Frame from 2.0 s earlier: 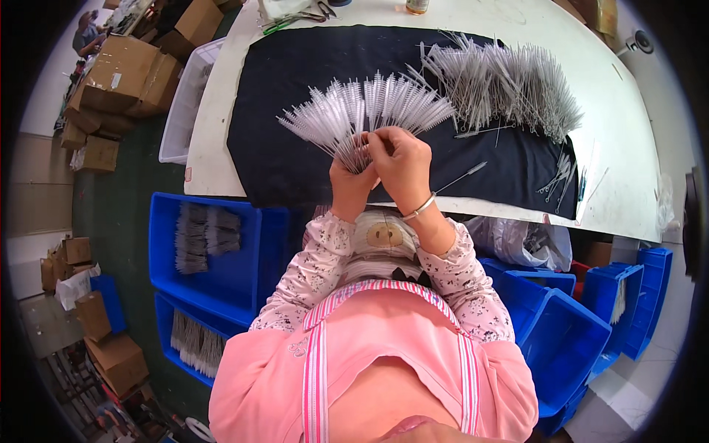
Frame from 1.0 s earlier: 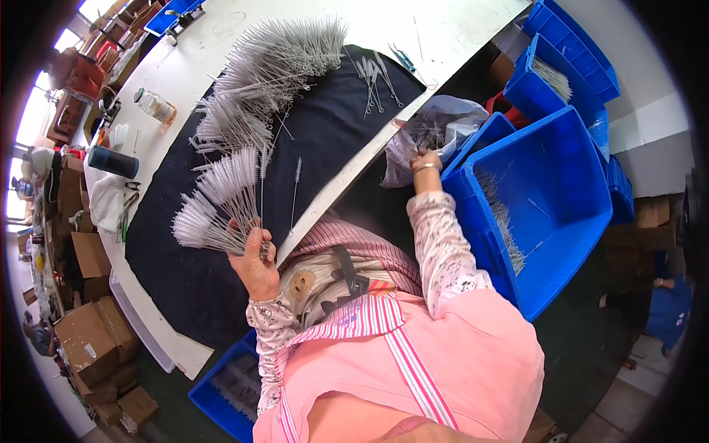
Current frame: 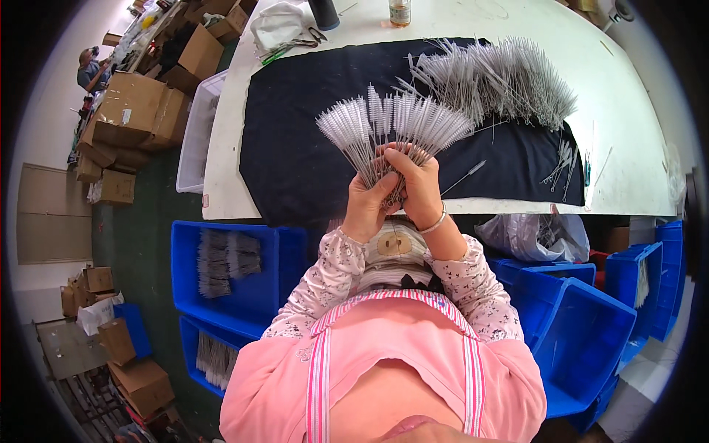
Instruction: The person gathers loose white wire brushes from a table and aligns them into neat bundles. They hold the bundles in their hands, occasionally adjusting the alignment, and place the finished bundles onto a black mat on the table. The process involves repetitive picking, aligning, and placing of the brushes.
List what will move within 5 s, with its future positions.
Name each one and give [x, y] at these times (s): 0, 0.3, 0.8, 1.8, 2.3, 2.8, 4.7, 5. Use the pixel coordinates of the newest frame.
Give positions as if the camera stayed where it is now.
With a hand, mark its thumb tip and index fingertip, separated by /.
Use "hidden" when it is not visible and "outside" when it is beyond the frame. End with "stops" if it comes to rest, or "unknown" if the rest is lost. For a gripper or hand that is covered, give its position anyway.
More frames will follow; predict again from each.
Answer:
bundle of white wire brushes: [388, 135] [385, 136] [384, 134] [378, 141] [370, 139] [376, 135] [350, 149] [347, 151]
left hand: [392, 173]/[393, 164] [390, 172]/[389, 162] [388, 169]/[385, 165] [377, 168]/[380, 165] [358, 163]/[365, 163] [372, 164]/[375, 164] [385, 196]/[387, 191] [376, 188]/[379, 174]
right hand: [391, 151]/[386, 150] [388, 151]/[386, 152] [383, 152]/[381, 145] [382, 152]/[376, 150] [374, 155]/[375, 151] [383, 152]/[380, 150] [373, 163]/[364, 154] [378, 152]/[371, 157]

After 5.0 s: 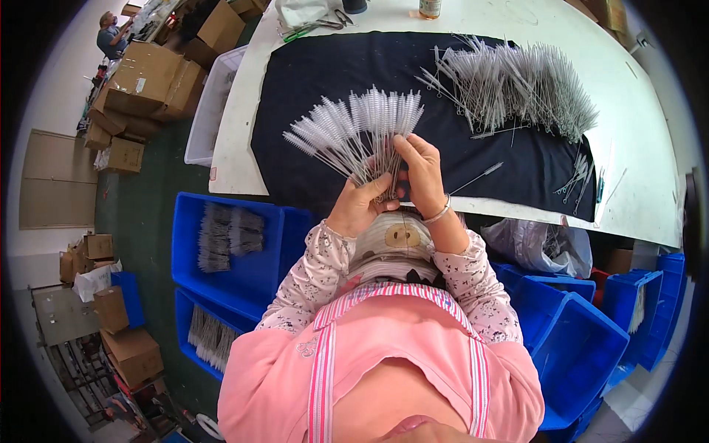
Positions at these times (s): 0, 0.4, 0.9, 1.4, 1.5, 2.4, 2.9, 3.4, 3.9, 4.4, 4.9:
bundle of white wire brushes: [363, 135] [355, 133] [351, 130] [360, 129] [362, 130] [370, 128] [379, 127] [374, 139] [390, 136] [388, 138] [375, 133]
left hand: [390, 176]/[394, 162] [389, 169]/[387, 149] [386, 163]/[379, 148] [377, 153]/[378, 145] [381, 155]/[380, 148] [377, 153]/[393, 153] [405, 176]/[407, 156] [402, 182]/[404, 171] [408, 187]/[411, 170] [406, 183]/[410, 173] [401, 179]/[401, 170]
right hand: [396, 139]/[388, 144] [396, 135]/[390, 138] [393, 129]/[392, 129] [393, 133]/[393, 134] [386, 134]/[387, 131] [392, 136]/[388, 134] [426, 117]/[437, 107] [408, 110]/[402, 100] [432, 115]/[430, 111] [577, 161]/[572, 159] [582, 157]/[579, 160]

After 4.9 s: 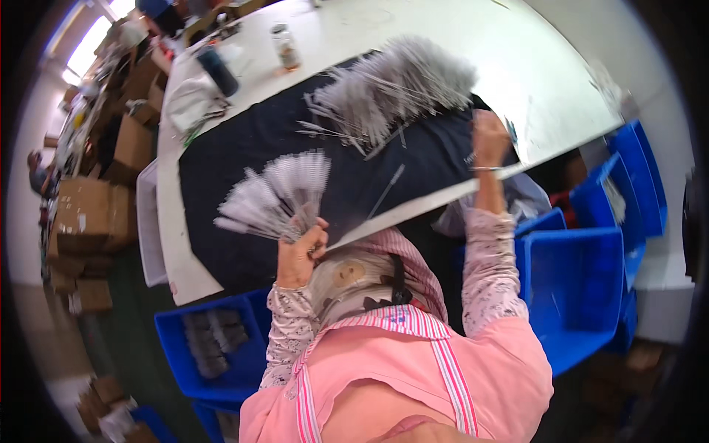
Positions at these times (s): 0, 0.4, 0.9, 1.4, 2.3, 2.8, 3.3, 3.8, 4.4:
bundle of white wire brushes: [281, 199] [291, 194] [274, 201] [271, 203] [264, 209] [277, 202] [276, 203] [284, 200] [293, 203]
left hand: [320, 227]/[317, 220] [323, 226]/[322, 216] [295, 221]/[296, 211] [291, 223]/[290, 220] [291, 222]/[288, 214] [286, 221]/[298, 210] [281, 224]/[293, 211] [285, 218]/[298, 212] [310, 232]/[319, 224]
right hand: [479, 117]/[479, 121] [311, 193]/[305, 200] [295, 199]/[293, 198] [292, 200]/[289, 194] [306, 176]/[282, 194] [292, 200]/[288, 203] [291, 201]/[286, 200] [297, 200]/[295, 198] [306, 189]/[305, 210]

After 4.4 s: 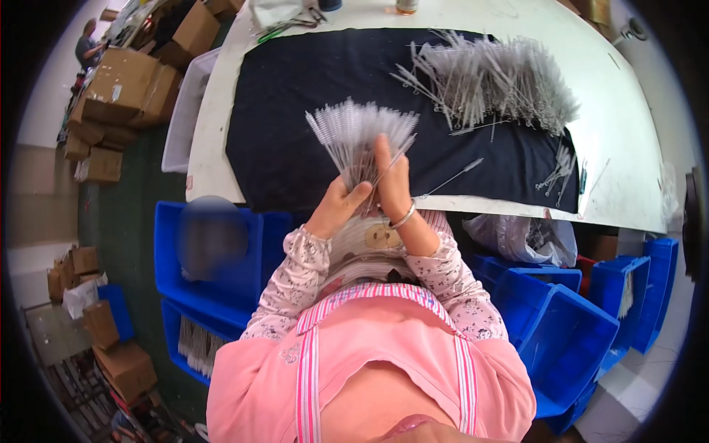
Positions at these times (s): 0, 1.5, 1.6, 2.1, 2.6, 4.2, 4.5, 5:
bundle of white wire brushes: [360, 144] [378, 158] [370, 156] [352, 161] [355, 176] [282, 90] stops
single white wire brush: [455, 176] [455, 176] [455, 176] [455, 176] [455, 176] [482, 172] [432, 167] [379, 160]
left hand: [370, 183]/[377, 176] [390, 181]/[395, 187] [378, 160]/[383, 168] [348, 125]/[369, 117] [377, 154]/[386, 142] [320, 100]/[292, 83] [421, 182]/[419, 197] [379, 178]/[384, 185]
right hand: [381, 136]/[367, 156] [371, 168]/[361, 160] [378, 148]/[387, 133] [316, 144]/[339, 143] [323, 156]/[347, 147] [486, 159]/[482, 162] [434, 154]/[430, 159] [380, 147]/[379, 154]

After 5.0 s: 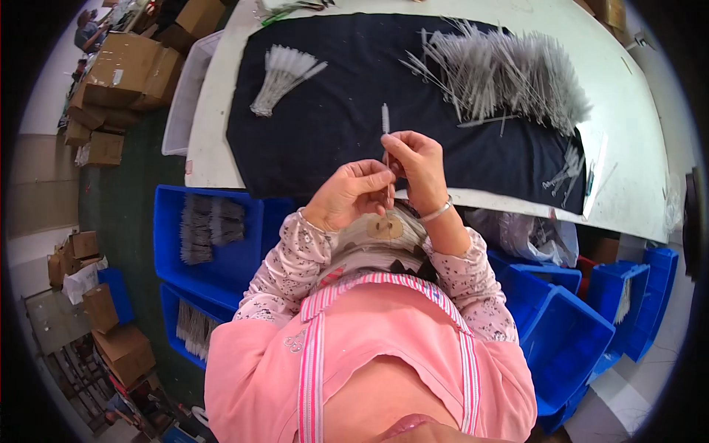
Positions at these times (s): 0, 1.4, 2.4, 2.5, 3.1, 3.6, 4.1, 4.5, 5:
bundle of white wire brushes: hidden [454, 65] [424, 70] [423, 70] [394, 93] [393, 108] [388, 106] [376, 129] [382, 127]
single white wire brush: hidden hidden hidden hidden hidden [448, 86] [422, 121] hidden hidden
left hand: [386, 170]/[391, 176] [458, 68]/[452, 70] [444, 65]/[439, 64] [440, 63]/[435, 64] [414, 86]/[408, 88] [416, 118]/[407, 110] [406, 121]/[394, 108] [402, 131]/[398, 125] [407, 122]/[402, 121]
right hand: [389, 137]/[387, 144] [452, 83]/[469, 84] [449, 78]/[443, 72] [451, 80]/[441, 72] [445, 77]/[442, 72] [459, 35]/[453, 42] [422, 51]/[417, 50] [493, 19]/[484, 23] [410, 76]/[410, 78]

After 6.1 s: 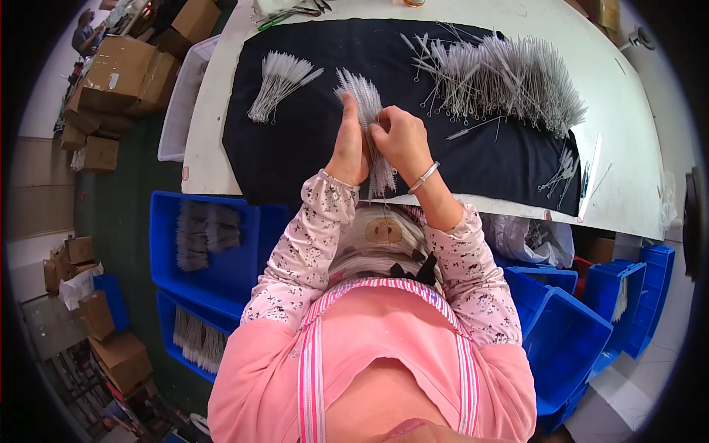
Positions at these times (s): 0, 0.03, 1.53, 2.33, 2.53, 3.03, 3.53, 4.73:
bundle of white wire brushes: [368, 128] [368, 128] [370, 126] [374, 130] [373, 131] [359, 121] [356, 111] [370, 106]
small bunch of white wire brushes: hidden hidden [389, 118] [390, 132] [390, 134] [407, 157] [454, 145] [480, 138]
left hand: [344, 94]/[384, 99] [346, 94]/[385, 100] [356, 107]/[384, 107] [357, 92]/[387, 112] [356, 95]/[384, 113] [334, 100]/[364, 104] [329, 86]/[357, 93] [369, 82]/[371, 88]
right hand: [373, 125]/[381, 121] [373, 124]/[381, 120] [368, 114]/[374, 115] [374, 121]/[382, 128] [374, 127]/[379, 125] [383, 149]/[391, 147] [453, 108]/[447, 113] [518, 100]/[498, 101]

